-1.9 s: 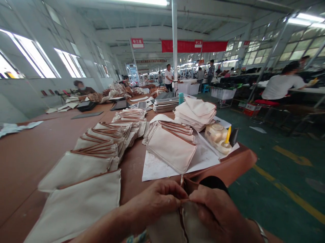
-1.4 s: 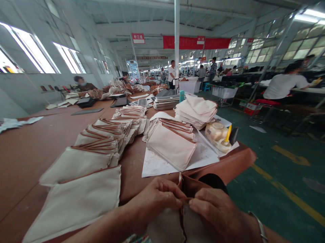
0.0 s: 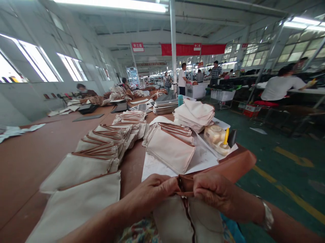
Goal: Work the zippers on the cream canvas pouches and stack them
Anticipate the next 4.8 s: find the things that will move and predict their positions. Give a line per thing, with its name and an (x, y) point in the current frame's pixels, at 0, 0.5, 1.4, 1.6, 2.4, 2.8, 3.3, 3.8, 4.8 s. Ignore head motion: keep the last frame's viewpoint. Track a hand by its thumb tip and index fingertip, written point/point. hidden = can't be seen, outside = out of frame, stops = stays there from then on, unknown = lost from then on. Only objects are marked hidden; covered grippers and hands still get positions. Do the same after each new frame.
cream canvas pouch with brown trim: (187, 216) (187, 212) (193, 219) (191, 217) (172, 174) (174, 166) (184, 168) (174, 180) (178, 188)
left hand: (181, 183)/(182, 204) (181, 189)/(168, 202) (188, 203)/(184, 209) (188, 197)/(183, 207) (169, 181)/(172, 172) (141, 174)/(147, 171) (150, 162)/(162, 170) (178, 163)/(179, 160) (194, 192)/(197, 186)
right hand: (196, 192)/(204, 204) (199, 192)/(209, 203) (193, 202)/(200, 211) (193, 198)/(201, 207) (173, 173)/(165, 171) (190, 145)/(187, 145) (201, 154)/(201, 155) (175, 174)/(180, 175) (201, 168)/(195, 172)

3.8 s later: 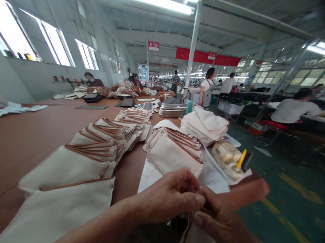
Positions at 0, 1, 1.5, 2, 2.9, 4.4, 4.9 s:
cream canvas pouch with brown trim: (196, 228) outside outside outside outside outside outside
small blue-handled snips: hidden hidden outside (255, 238) hidden hidden hidden
left hand: (204, 205)/(201, 195) outside outside outside outside/(218, 239) outside outside
right hand: (196, 218)/(199, 216) (237, 219)/(226, 221) outside (249, 237)/outside outside/(229, 242) outside outside

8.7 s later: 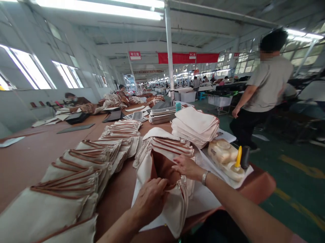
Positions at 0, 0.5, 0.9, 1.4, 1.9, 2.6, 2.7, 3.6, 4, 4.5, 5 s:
cream canvas pouch with brown trim: (170, 202) (166, 208) (108, 186) hidden outside outside outside outside outside outside outside
cream canvas pouch with brown trim: (175, 177) (175, 179) (167, 189) (161, 213) stops
left hand: (167, 193)/(168, 192) (163, 198)/(160, 206) (88, 188)/(87, 182) unknown
right hand: (172, 163)/(171, 160) (171, 167)/(170, 165) (172, 169)/(172, 165) (156, 211)/(146, 210) outside outside outside outside outside outside outside

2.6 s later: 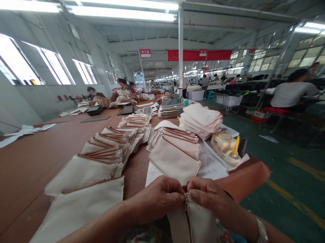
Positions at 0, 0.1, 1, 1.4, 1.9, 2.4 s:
cream canvas pouch with brown trim: (190, 221) (191, 224) (195, 224) (196, 229) (196, 231) (197, 232)
left hand: (185, 203)/(183, 207) (182, 202)/(182, 206) (188, 201)/(189, 207) (186, 204)/(188, 211) (183, 200)/(185, 206) (183, 199)/(185, 203)
right hand: (187, 195)/(194, 201) (185, 202)/(193, 202) (193, 200)/(198, 206) (194, 199)/(200, 207) (194, 204)/(193, 210) (194, 206)/(195, 213)

